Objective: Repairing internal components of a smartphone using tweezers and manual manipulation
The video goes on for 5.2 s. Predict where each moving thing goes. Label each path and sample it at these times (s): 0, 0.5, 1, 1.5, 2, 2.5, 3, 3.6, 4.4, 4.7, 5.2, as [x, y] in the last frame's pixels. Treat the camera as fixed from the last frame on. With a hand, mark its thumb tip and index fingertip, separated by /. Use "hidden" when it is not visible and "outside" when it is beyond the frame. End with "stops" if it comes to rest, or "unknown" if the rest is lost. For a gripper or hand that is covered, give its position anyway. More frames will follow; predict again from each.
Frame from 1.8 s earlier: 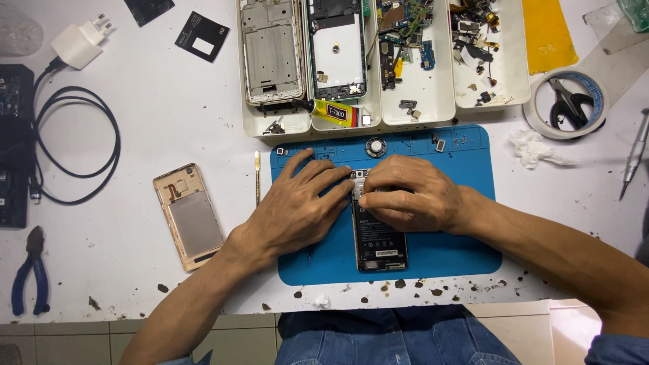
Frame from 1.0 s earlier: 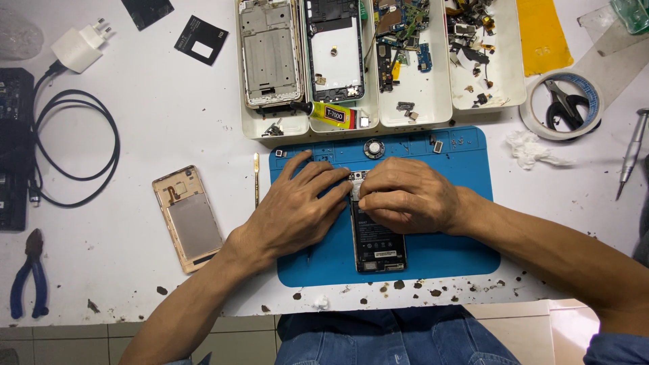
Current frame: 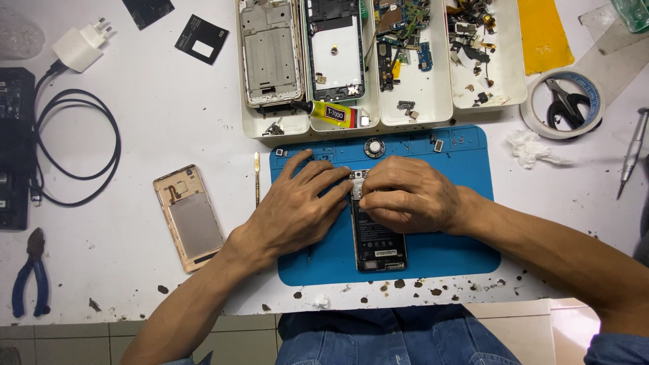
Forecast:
black tweezers: hidden hidden hidden [313, 241] [306, 232] [309, 227] [311, 230] [311, 195] [319, 190] stops
left hand: [344, 199]/[354, 183] [344, 199]/[355, 183] [345, 201]/[354, 184] [341, 202]/[350, 189] [299, 219]/[321, 216] [304, 214]/[318, 216] [302, 215]/[318, 215] [291, 190]/[305, 189] [305, 191]/[316, 190] stops
right hand: [362, 201]/[359, 208] [361, 199]/[357, 206] [364, 206]/[359, 211] [364, 210]/[359, 211] [363, 205]/[359, 208] [365, 199]/[367, 202] [366, 207]/[361, 212] [380, 199]/[379, 204] [375, 201]/[376, 205] stops

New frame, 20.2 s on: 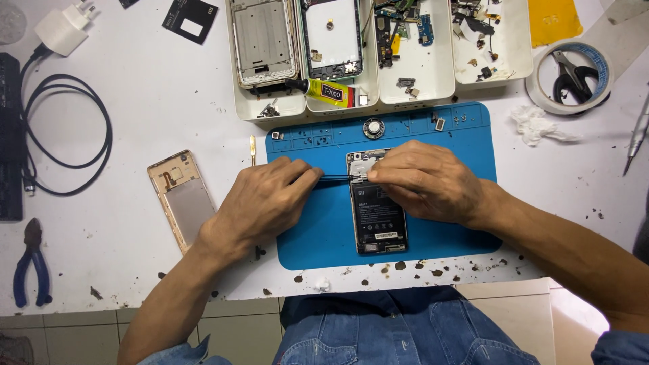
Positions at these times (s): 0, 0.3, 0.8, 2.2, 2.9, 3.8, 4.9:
small black-handled screwdriver: hidden hidden hidden hidden hidden [400, 173] [423, 186]
right hand: [377, 178]/[369, 180] [380, 180]/[370, 186] [379, 179]/[367, 186] [379, 179]/[370, 182] [381, 176]/[373, 170] [407, 160]/[399, 155] [423, 178]/[424, 177]

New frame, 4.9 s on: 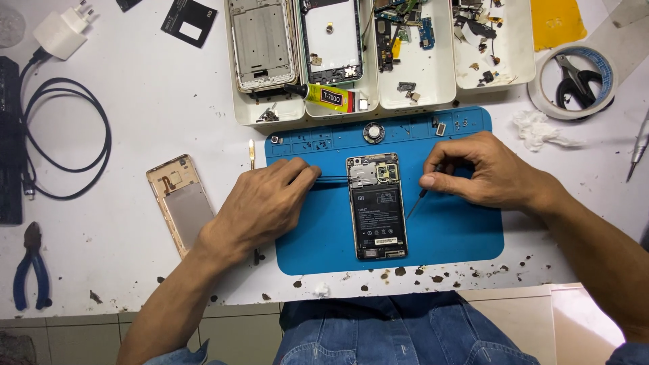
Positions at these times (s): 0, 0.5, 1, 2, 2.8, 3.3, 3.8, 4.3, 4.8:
black tweezers: [318, 179] [284, 166] [246, 151] [248, 148] [253, 149] [311, 187] [328, 208] [357, 231] [357, 231]
small black-handled screwdriver: [424, 192] [424, 191] [423, 191] [424, 190] [423, 189] [422, 161] [426, 141] [421, 131] [414, 139]
left hand: [297, 178]/[313, 173] [279, 161]/[286, 156] [254, 146]/[257, 139] [237, 145]/[246, 139] [243, 148]/[249, 142] [288, 185]/[309, 179] [312, 208]/[324, 208] [338, 204]/[348, 188] [372, 201]/[378, 157]
right hand: [424, 184]/[425, 183] [423, 183]/[425, 182] [424, 182]/[427, 181] [423, 182]/[425, 183] [424, 182]/[425, 181] [433, 159]/[427, 155] [438, 138]/[415, 137] [432, 149]/[424, 138] [419, 149]/[417, 133]

